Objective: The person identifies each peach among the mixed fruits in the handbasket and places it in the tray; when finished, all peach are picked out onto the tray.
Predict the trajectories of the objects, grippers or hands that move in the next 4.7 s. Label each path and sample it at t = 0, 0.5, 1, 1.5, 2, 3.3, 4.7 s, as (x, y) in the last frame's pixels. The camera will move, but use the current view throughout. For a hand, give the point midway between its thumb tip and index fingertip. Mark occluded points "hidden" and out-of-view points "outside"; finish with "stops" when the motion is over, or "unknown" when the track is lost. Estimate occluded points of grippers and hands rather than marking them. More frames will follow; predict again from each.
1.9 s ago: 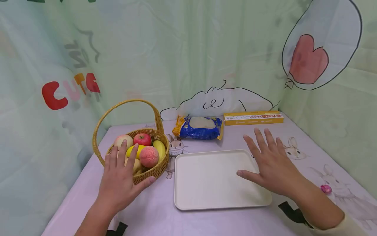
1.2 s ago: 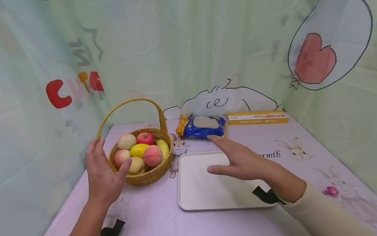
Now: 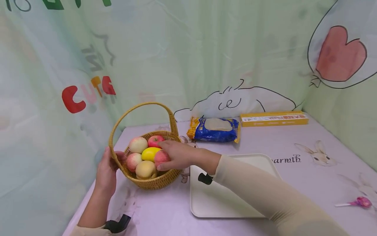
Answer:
pink peach: (163, 159) (162, 159) (168, 152) (194, 148) (200, 161) (196, 166) (196, 166)
right hand: (166, 155) (166, 159) (172, 152) (197, 148) (203, 161) (167, 155) (151, 174)

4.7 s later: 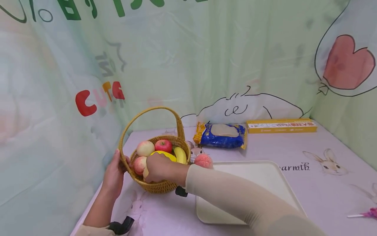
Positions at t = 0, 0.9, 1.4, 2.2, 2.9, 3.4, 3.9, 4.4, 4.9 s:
yellowish peach: (150, 173) (158, 164) (173, 161) (212, 153) (225, 162) (231, 165) (236, 168) stops
right hand: (158, 177) (166, 161) (181, 158) (221, 151) (232, 160) (231, 158) (229, 153) (216, 151) (192, 146)

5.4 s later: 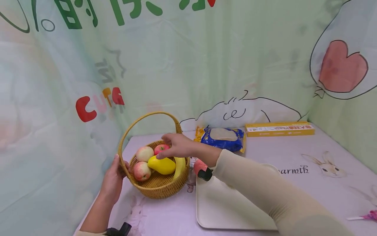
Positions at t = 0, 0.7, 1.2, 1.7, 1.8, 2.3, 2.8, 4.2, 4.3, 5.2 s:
pink and cream peach: (145, 155) (145, 155) (144, 157) (146, 161) (147, 162) (147, 161) (149, 150) (196, 163) (199, 169) (212, 193)
right hand: (168, 147) (151, 145) (148, 158) (150, 163) (150, 164) (150, 162) (155, 150) (199, 162) (202, 168) (214, 190)

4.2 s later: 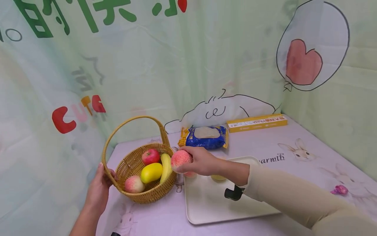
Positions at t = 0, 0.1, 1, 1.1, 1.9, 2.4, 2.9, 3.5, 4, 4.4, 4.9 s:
pink and cream peach: (181, 161) (185, 167) (199, 188) (206, 190) stops
right hand: (185, 161) (188, 166) (201, 186) (201, 183) (187, 174) (172, 168) (155, 164) (140, 173) (134, 177) (136, 185) (140, 186)

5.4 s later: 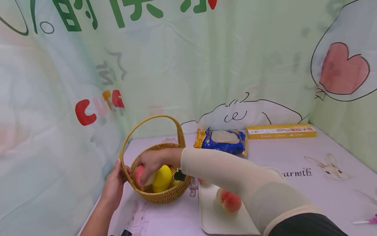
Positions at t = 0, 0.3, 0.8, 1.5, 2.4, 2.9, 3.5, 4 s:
pink and cream peach: (144, 175) (146, 169) (153, 160) (183, 154) (225, 160) (250, 181) (254, 196) (255, 197)
right hand: (150, 178) (151, 171) (158, 160) (188, 154) (230, 160) (254, 178) (257, 194) (259, 188)

